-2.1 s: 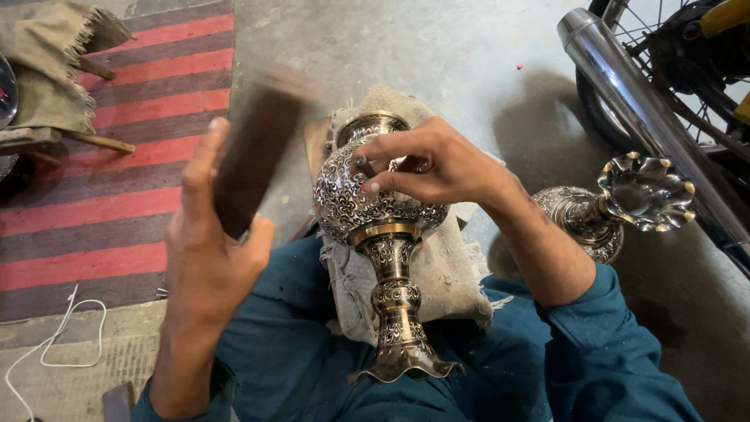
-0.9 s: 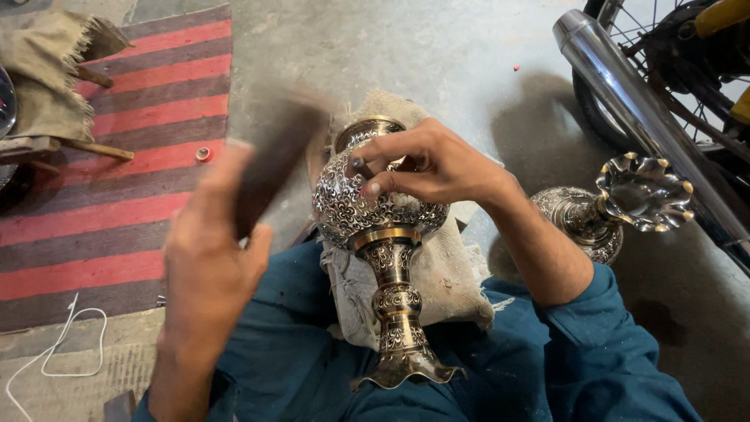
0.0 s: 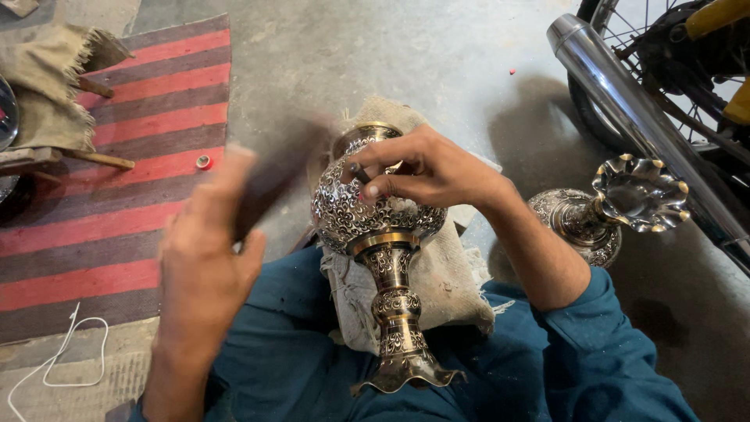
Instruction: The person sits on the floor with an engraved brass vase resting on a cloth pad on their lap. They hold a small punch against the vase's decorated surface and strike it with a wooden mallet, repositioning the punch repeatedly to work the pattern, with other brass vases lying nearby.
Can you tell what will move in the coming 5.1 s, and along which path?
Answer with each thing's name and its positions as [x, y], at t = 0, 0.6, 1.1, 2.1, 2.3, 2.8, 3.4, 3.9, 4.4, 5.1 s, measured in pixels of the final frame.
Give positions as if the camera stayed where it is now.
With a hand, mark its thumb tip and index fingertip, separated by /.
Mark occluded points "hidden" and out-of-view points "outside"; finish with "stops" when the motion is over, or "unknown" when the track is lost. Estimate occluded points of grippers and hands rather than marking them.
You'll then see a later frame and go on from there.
dark wooden mallet stick: [265, 188] [213, 169] [219, 176] [324, 309] [316, 336] [316, 336] [316, 336] [316, 336] [316, 336] [324, 303]
small metal punch with red tape: [357, 173] [358, 172] [358, 170] [469, 335] [461, 330] [472, 330] [496, 301] [484, 235] [406, 193] [379, 211]
engraved brass vase: [382, 238] [382, 238] [382, 238] [385, 236] [382, 241] [386, 245] [390, 236] [394, 231] stops
left hand: [249, 220]/[239, 153] [251, 222]/[211, 165] [241, 226]/[232, 147] [363, 345]/[351, 294] [435, 385]/[438, 344] [419, 368]/[398, 363] [400, 359]/[371, 337] [398, 359]/[383, 335] [385, 363]/[393, 334] [339, 335]/[318, 310]
right hand: [373, 193]/[343, 163] [370, 190]/[344, 163] [367, 194]/[344, 165] [464, 315]/[463, 334] [462, 308]/[459, 332] [455, 317]/[464, 341] [491, 301]/[486, 295] [488, 232]/[481, 215] [412, 209]/[399, 188] [383, 222]/[375, 209]

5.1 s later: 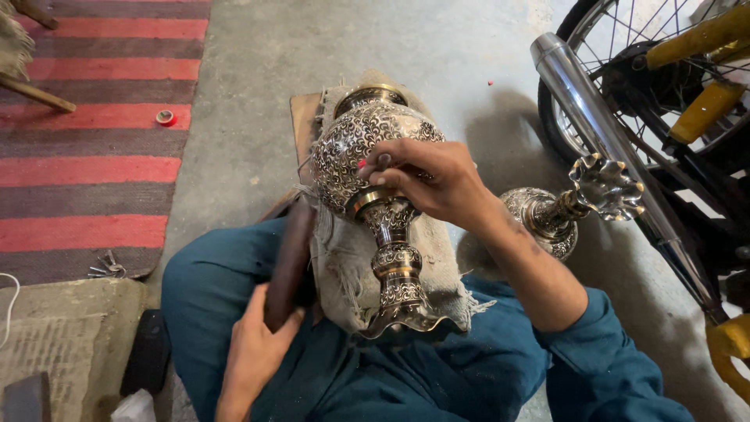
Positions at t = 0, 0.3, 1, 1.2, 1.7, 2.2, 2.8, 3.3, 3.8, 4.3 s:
dark wooden mallet stick: [286, 275] [276, 253] [284, 201] [282, 197] [290, 188] [288, 180] [291, 187] [281, 184] [265, 183] [261, 194]
left hand: [298, 314]/[276, 285] [290, 292]/[255, 247] [258, 209]/[284, 150] [269, 203]/[285, 147] [267, 198]/[265, 143] [279, 218]/[244, 151] [269, 197]/[255, 150] [264, 200]/[248, 157] [255, 203]/[259, 157] [270, 209]/[246, 169]

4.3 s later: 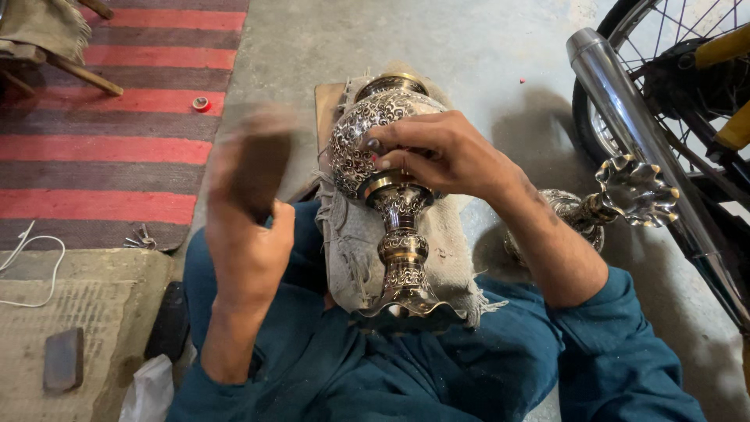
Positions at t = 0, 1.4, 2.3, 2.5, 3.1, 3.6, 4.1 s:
dark wooden mallet stick: [258, 170] [302, 168] [246, 194] [278, 231] [281, 222] [311, 178] [308, 172]
small metal punch with red tape: [374, 149] hidden [422, 107] [437, 103] [400, 143] [401, 154] hidden
left hand: [271, 188]/[243, 142] [269, 196]/[263, 138] [289, 219]/[254, 186] [331, 245]/[300, 217] [320, 246]/[291, 219] [279, 215]/[276, 158] [273, 168]/[308, 119]
right hand: [384, 163]/[369, 144] [381, 166]/[373, 154] [425, 113]/[416, 96] [436, 116]/[434, 91] [403, 157]/[396, 136] [396, 164]/[395, 148] [403, 168]/[403, 166]

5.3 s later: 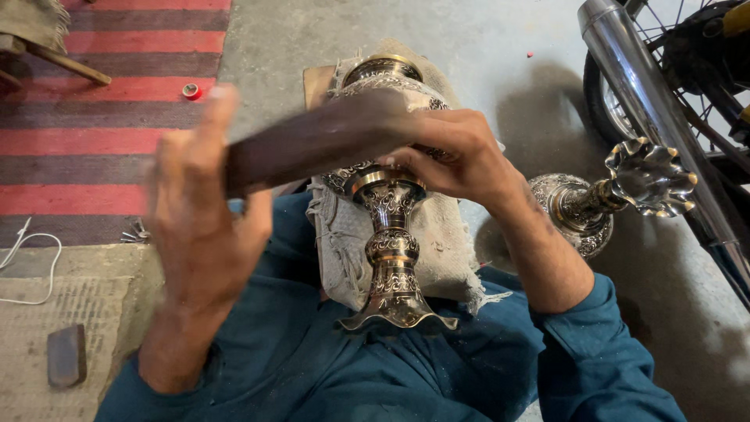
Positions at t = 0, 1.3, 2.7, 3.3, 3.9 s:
dark wooden mallet stick: [293, 150] [280, 156] [285, 172] [309, 156] [274, 159]
small metal punch with red tape: hidden [378, 157] [392, 146] [389, 150] [385, 154]
left hand: [254, 161]/[240, 113] [241, 157]/[251, 111] [270, 217]/[245, 148] [247, 174]/[260, 121] [247, 179]/[240, 125]
right hand: [392, 157]/[386, 140] [383, 163]/[372, 152] [391, 158]/[387, 139] [396, 161]/[394, 158] [392, 163]/[384, 148]

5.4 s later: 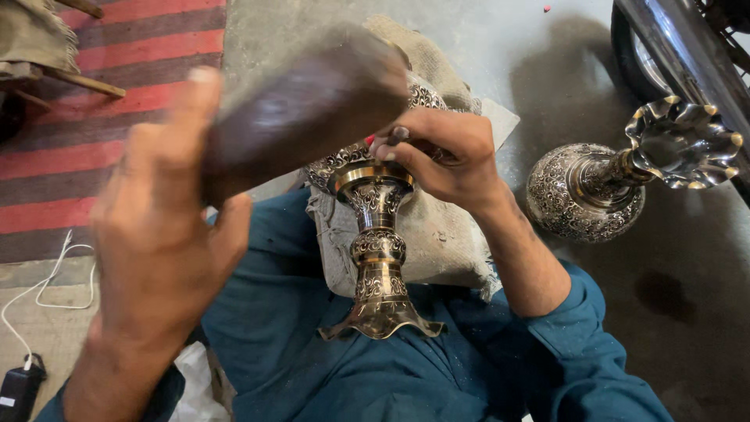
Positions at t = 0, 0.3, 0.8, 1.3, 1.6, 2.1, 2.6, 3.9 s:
dark wooden mallet stick: [281, 127] [243, 161] [264, 166] [264, 151] [258, 169] [271, 175] [263, 177] [243, 179]
small metal punch with red tape: [388, 137] [387, 139] [385, 143] [384, 147] [383, 148] [381, 149] [379, 151] [376, 138]
left hand: [231, 190]/[203, 82] [203, 154]/[244, 100] [207, 173]/[232, 116] [218, 177]/[211, 107] [208, 176]/[233, 120] [207, 174]/[236, 129] [211, 186]/[210, 126] [246, 225]/[207, 165]
right hand: [385, 145]/[386, 133] [386, 150]/[384, 136] [386, 150]/[384, 141] [381, 155]/[373, 143] [383, 156]/[379, 151] [390, 151]/[379, 141] [384, 161]/[372, 147] [377, 150]/[365, 130]

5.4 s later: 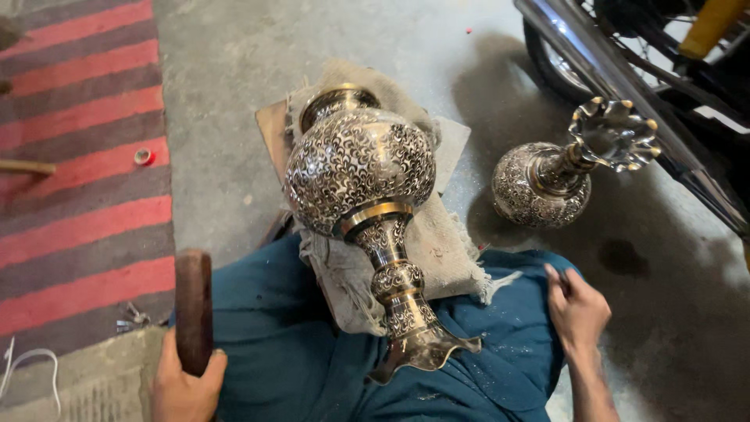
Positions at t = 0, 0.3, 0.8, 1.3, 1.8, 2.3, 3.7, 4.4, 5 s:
dark wooden mallet stick: [193, 322] [184, 335] [187, 335] [183, 337] [202, 322] [206, 308] [284, 190] [258, 186] [245, 178]
small metal punch with red tape: [564, 282] [591, 338] [627, 278] [528, 296] [472, 210] [384, 194] [384, 197] [385, 197] [388, 182]
left hand: [219, 352]/[182, 320] [216, 341]/[189, 336] [217, 338]/[186, 326] [219, 338]/[188, 329] [217, 327]/[189, 312] [264, 336]/[217, 299] [212, 214]/[253, 150] [233, 200]/[247, 146] [248, 224]/[234, 148]
right hand: [547, 265]/[565, 287] [558, 317]/[583, 342] [615, 274]/[628, 273] [521, 296]/[516, 295] [473, 213]/[464, 197] [385, 209]/[378, 187] [385, 215]/[384, 207] [387, 211]/[381, 194] [388, 201]/[382, 177]

